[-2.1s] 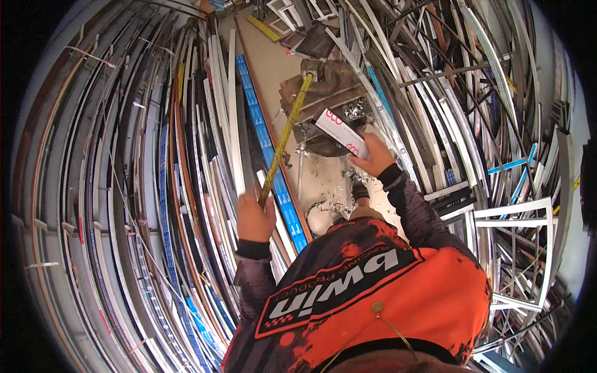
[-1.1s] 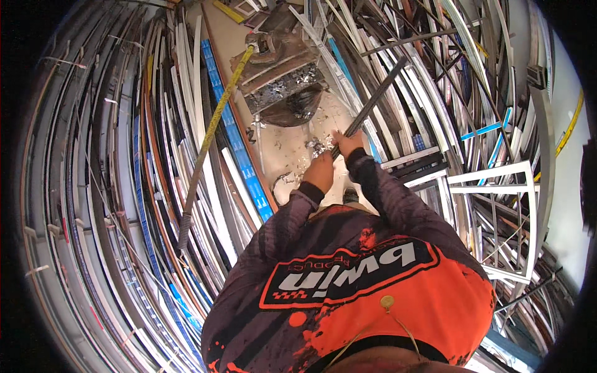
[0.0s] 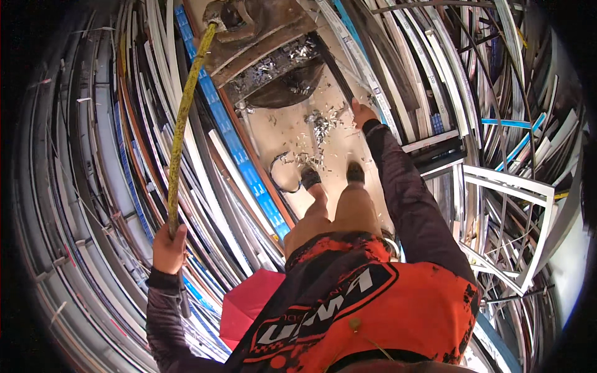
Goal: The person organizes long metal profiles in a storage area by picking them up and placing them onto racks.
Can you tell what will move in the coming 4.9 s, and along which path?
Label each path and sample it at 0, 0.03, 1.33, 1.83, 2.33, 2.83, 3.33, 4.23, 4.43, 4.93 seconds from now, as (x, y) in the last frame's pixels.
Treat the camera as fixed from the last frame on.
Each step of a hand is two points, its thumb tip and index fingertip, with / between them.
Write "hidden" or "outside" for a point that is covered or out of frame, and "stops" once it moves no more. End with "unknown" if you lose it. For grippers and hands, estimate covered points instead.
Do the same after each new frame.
long yellow press lever: (177, 154) (176, 153) (211, 141) (196, 143) (213, 153) (192, 152) (184, 147) (180, 147) (177, 148) (182, 143)
black metal profile with white printed film: (350, 96) (349, 96) (353, 102) (333, 74) (326, 69) (325, 71) (331, 74) (325, 95) (313, 97) (301, 101)
left hand: (184, 226)/(182, 235) (184, 227)/(181, 236) (238, 246)/(234, 259) (225, 255)/(223, 270) (255, 228)/(252, 232) (232, 252)/(230, 263) (223, 264)/(219, 276) (219, 264)/(214, 274) (219, 268)/(214, 276) (225, 262)/(220, 273)
right hand: (353, 99)/(354, 113) (352, 98)/(353, 112) (357, 106)/(358, 117) (322, 55)/(324, 75) (319, 55)/(327, 75) (321, 63)/(327, 81) (325, 64)/(332, 82) (321, 87)/(327, 100) (303, 89)/(313, 99) (293, 89)/(300, 99)

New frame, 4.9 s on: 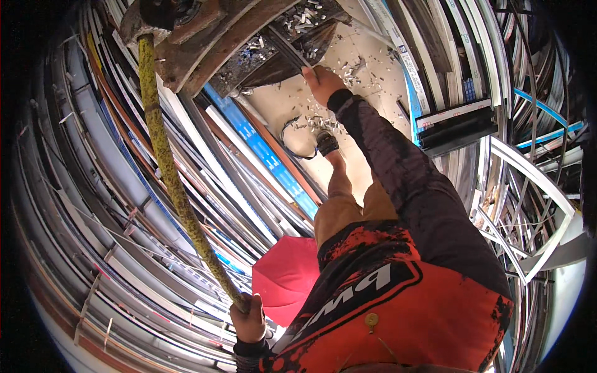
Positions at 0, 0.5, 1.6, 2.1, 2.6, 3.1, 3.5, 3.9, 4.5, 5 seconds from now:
long yellow press lever: (173, 186) (200, 171) (179, 188) (183, 182) (238, 127) (189, 218) (155, 202) (116, 175) (106, 200) (106, 200)
black metal profile with white printed film: (315, 79) (311, 73) (325, 75) (321, 64) (310, 60) (318, 58) (314, 60) (320, 47) (347, 72) (325, 88)
left hand: (258, 296)/(255, 307) (273, 272)/(270, 282) (261, 294)/(256, 307) (263, 296)/(260, 309) (287, 189)/(286, 193) (255, 287)/(249, 291) (190, 267)/(183, 267) (123, 223)/(114, 226) (384, 113)/(377, 99) (352, 108)/(359, 107)
right hand: (303, 68)/(313, 73) (295, 49)/(310, 62) (323, 76)/(319, 43) (313, 61)/(311, 34) (299, 54)/(299, 30) (306, 53)/(306, 27) (308, 49)/(312, 31) (308, 57)/(314, 25) (312, 37)/(320, 21) (301, 50)/(307, 25)

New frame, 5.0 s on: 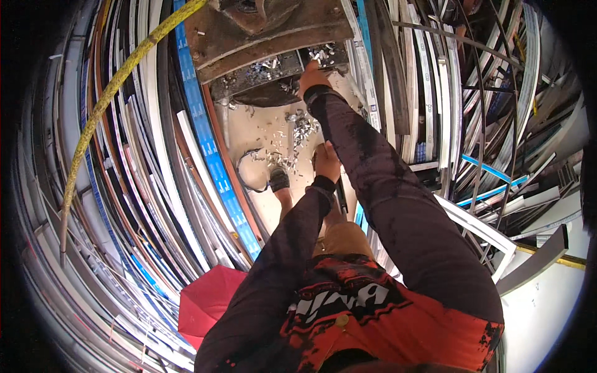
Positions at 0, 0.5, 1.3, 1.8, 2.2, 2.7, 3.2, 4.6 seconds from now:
black metal profile with white printed film: (322, 121) (400, 203) (374, 269) (379, 293) (362, 279) (369, 290) (372, 288) (411, 194)
bundle of short black and white metal profiles: (424, 177) (424, 177) (424, 177) (424, 177) (424, 177) (424, 177) (424, 177) (409, 185)
left hand: (339, 145)/(343, 147) (267, 243)/(261, 233) (226, 264)/(222, 254) (312, 331)/(308, 320) (347, 358)/(349, 349) (355, 345)/(358, 335) (328, 327)/(328, 318) (413, 191)/(417, 178)
right hand: (316, 82)/(329, 64) (402, 208)/(408, 199) (371, 267)/(382, 265) (382, 288)/(387, 288) (364, 277)/(364, 278) (371, 290)/(371, 289) (374, 287)/(374, 285) (412, 192)/(407, 202)

